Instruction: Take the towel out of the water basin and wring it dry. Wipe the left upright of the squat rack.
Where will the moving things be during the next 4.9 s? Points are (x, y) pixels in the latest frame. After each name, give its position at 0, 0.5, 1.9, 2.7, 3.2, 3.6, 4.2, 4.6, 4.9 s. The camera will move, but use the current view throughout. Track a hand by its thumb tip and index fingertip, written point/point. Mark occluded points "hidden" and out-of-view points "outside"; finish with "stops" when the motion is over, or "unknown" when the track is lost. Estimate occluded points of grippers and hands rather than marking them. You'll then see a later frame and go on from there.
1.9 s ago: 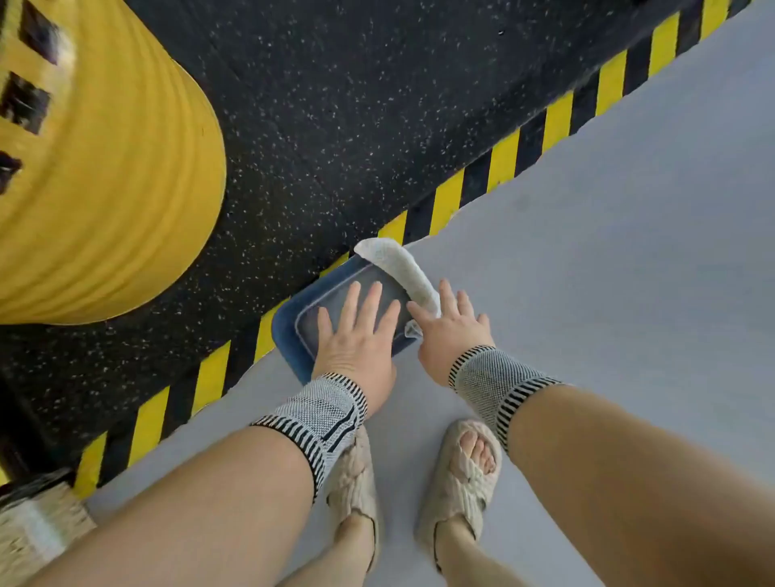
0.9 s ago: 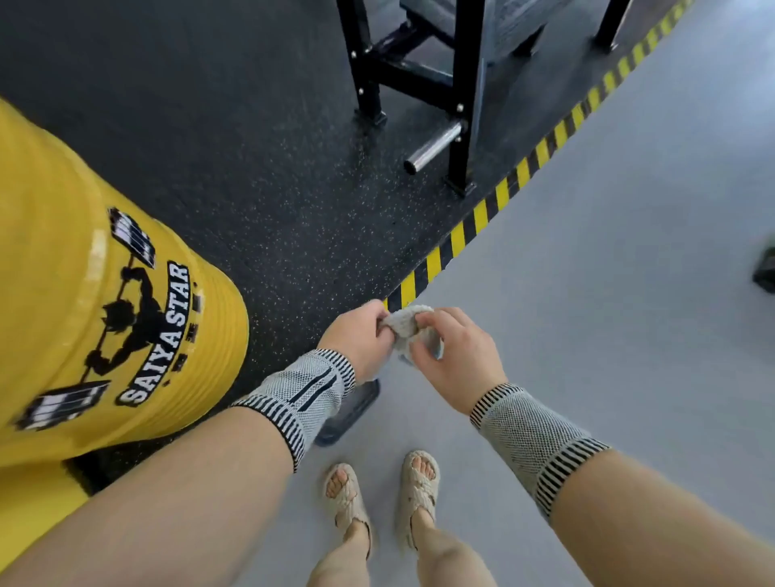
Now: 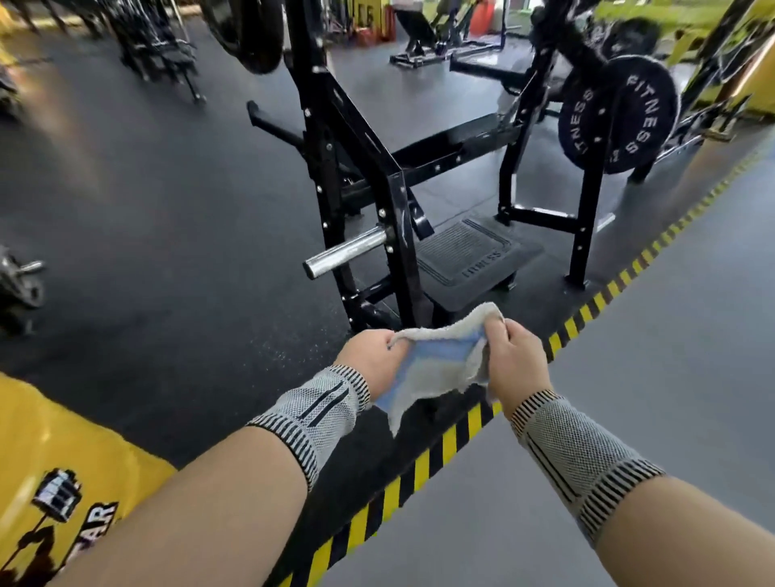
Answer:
small white and blue towel: (438, 361) (428, 224) (393, 92) outside outside outside outside outside outside
left hand: (405, 335)/(389, 359) (411, 193)/(420, 211) (402, 57)/(399, 70) outside outside outside outside outside outside
right hand: (490, 316)/(495, 351) (448, 214)/(452, 225) (405, 65)/(410, 69) outside outside outside outside outside outside

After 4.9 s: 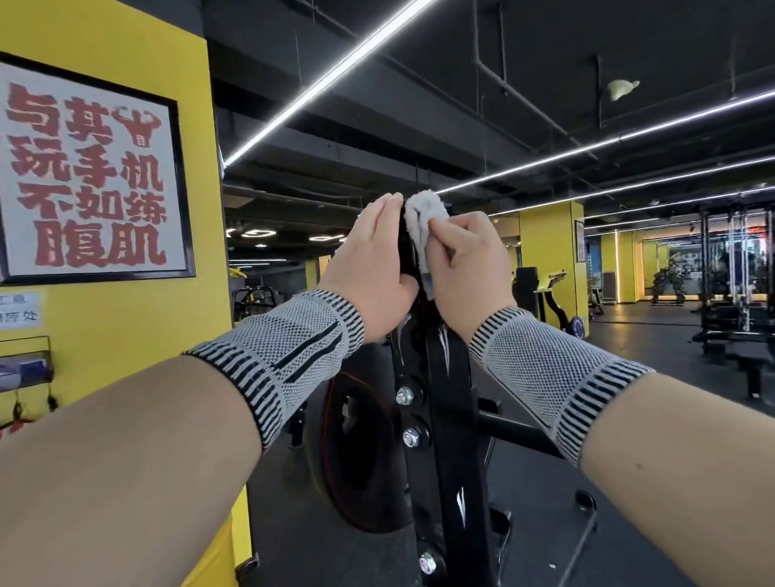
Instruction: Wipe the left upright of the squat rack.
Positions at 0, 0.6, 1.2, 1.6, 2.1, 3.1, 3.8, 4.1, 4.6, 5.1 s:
small white and blue towel: (423, 221) (451, 250) (431, 279) (441, 288) (403, 225) (387, 329) (387, 346) (399, 253) (365, 229) (407, 274)
left hand: (403, 271)/(397, 188) (413, 279)/(399, 186) (420, 281)/(396, 187) (418, 283)/(394, 187) (368, 261)/(396, 186) (353, 336)/(387, 299) (358, 332)/(380, 290) (365, 296)/(382, 256) (417, 311)/(377, 237) (377, 320)/(400, 285)
right hand: (432, 228)/(427, 230) (456, 251)/(452, 256) (441, 280)/(435, 288) (447, 291)/(448, 317) (401, 257)/(405, 230) (414, 370)/(411, 360) (406, 373)/(410, 365) (419, 288)/(410, 280) (375, 215)/(355, 211) (426, 308)/(419, 280)

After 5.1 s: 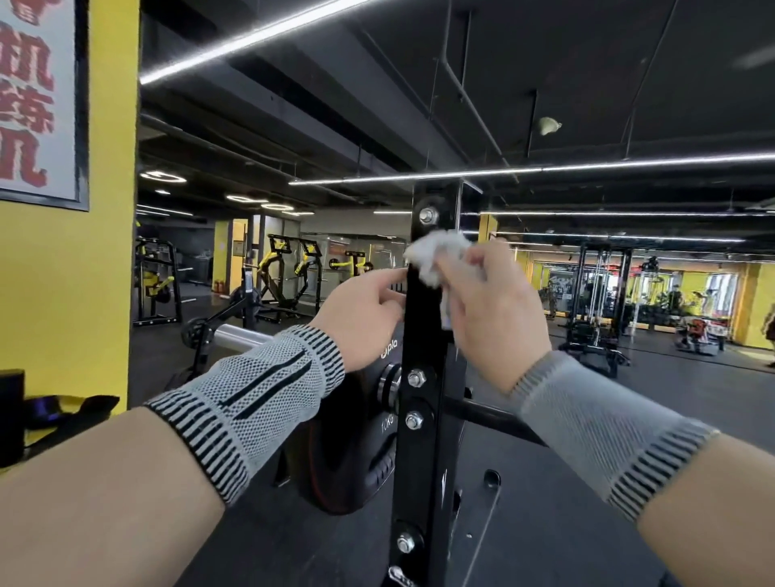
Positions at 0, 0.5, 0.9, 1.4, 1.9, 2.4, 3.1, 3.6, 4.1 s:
small white and blue towel: (436, 255) (420, 305) (426, 317) (465, 345) (467, 269) (463, 224) (470, 253) (460, 351) (461, 318)
left hand: (399, 299)/(425, 266) (385, 335)/(390, 302) (398, 340)/(405, 297) (444, 363)/(430, 280) (435, 362)/(435, 284) (431, 363)/(436, 283) stops
right hand: (450, 294)/(448, 264) (424, 345)/(409, 331) (439, 350)/(419, 334) (469, 345)/(471, 369) (463, 282)/(452, 296) (457, 240)/(449, 247) (468, 262)/(458, 265) (459, 368)/(452, 356) (457, 330)/(455, 325)

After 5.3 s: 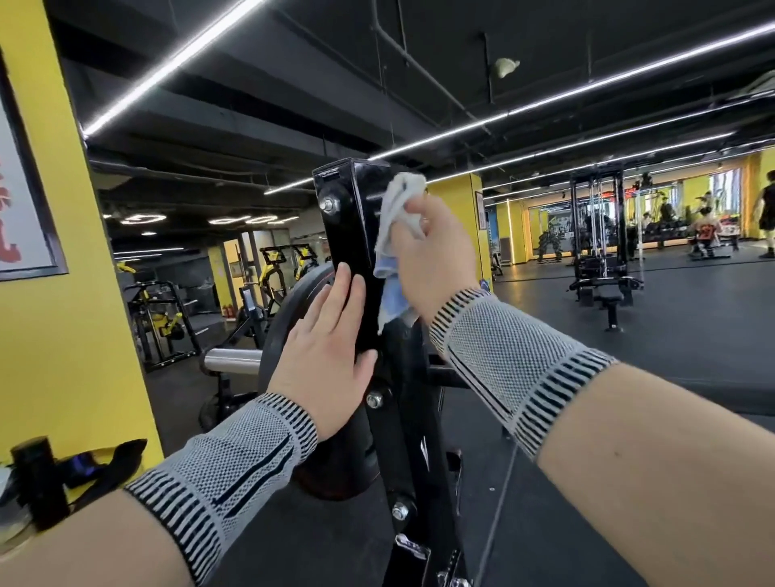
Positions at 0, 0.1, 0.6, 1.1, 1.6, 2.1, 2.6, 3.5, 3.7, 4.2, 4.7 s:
small white and blue towel: (395, 234) (387, 218) (390, 200) (402, 253) (433, 342) (418, 379) (428, 234) (411, 235) (396, 306) (401, 324) (401, 338)
left hand: (375, 342)/(352, 268) (374, 343)/(356, 266) (369, 343)/(355, 263) (365, 345)/(356, 265) (409, 318)/(399, 299) (402, 321)/(403, 331) (368, 269)/(365, 237) (364, 379)/(360, 307) (364, 403)/(360, 328) (364, 409)/(358, 334) (358, 429)/(358, 353)
right hand: (399, 227)/(394, 210) (384, 230)/(375, 232) (394, 207)/(394, 201) (386, 277)/(406, 252) (449, 308)/(440, 311) (428, 333)/(414, 346) (432, 238)/(431, 223) (425, 246)/(413, 226) (412, 314)/(392, 297) (417, 334)/(401, 324) (414, 352)/(405, 328)

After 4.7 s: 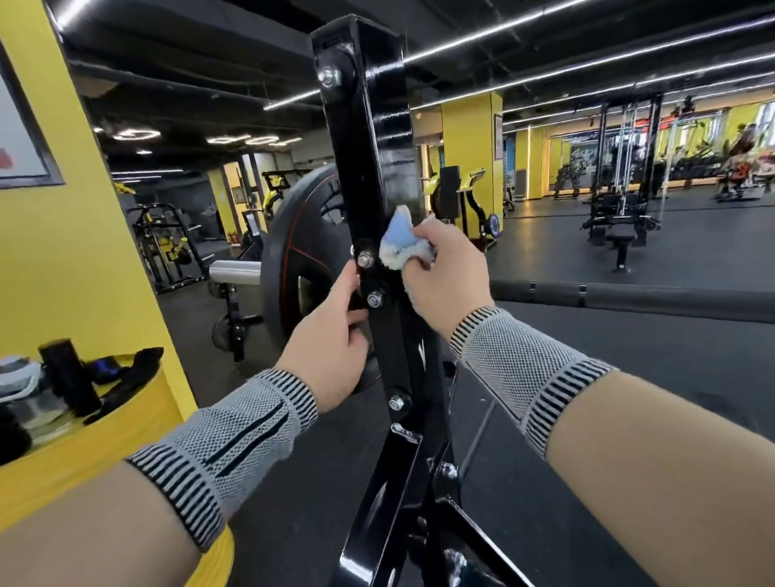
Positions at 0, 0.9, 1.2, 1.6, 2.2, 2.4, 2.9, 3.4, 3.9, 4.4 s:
small white and blue towel: (402, 241) (373, 335) (404, 369) (425, 368) (436, 357) (428, 354) (430, 370) (435, 388) (440, 414) (434, 425)
left hand: (356, 327)/(357, 254) (336, 363)/(336, 305) (352, 371)/(355, 316) (397, 360)/(388, 324) (409, 373)/(377, 333) (411, 372)/(381, 338) (406, 372)/(377, 342) (406, 372)/(376, 345) (400, 394)/(378, 359) (403, 407)/(389, 367)
right hand: (414, 255)/(407, 231) (395, 352)/(391, 352) (430, 390)/(410, 377) (439, 372)/(423, 362) (452, 358)/(435, 346) (440, 363)/(426, 353) (436, 377)/(429, 377) (443, 393)/(438, 389) (451, 423)/(445, 419) (450, 425)/(433, 420)

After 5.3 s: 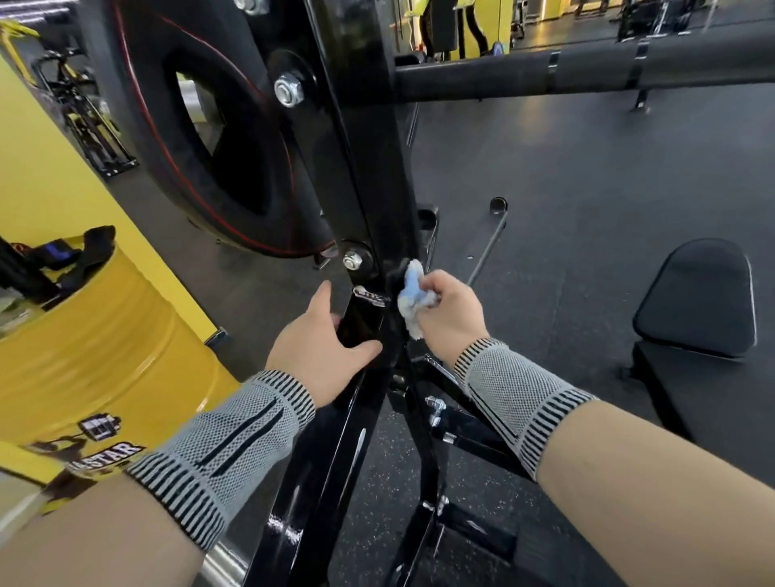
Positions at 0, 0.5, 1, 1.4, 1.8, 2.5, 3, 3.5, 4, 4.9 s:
small white and blue towel: (414, 298) (407, 320) (410, 320) (398, 344) (390, 351) (420, 287) (438, 300) (429, 355) (429, 373) (445, 352)
left hand: (379, 337)/(322, 270) (379, 334)/(329, 273) (380, 335)/(331, 276) (379, 333)/(330, 277) (377, 336)/(331, 280) (377, 364)/(366, 322) (404, 382)/(404, 354) (421, 362)/(427, 335) (428, 371)/(449, 319) (420, 374)/(445, 327)
right hand: (422, 299)/(408, 292) (420, 330)/(403, 319) (423, 324)/(409, 313) (412, 350)/(396, 335) (406, 353)/(389, 336) (440, 297)/(426, 286) (440, 311)/(428, 305) (433, 361)/(429, 372) (433, 383)/(427, 386) (447, 363)/(446, 369)

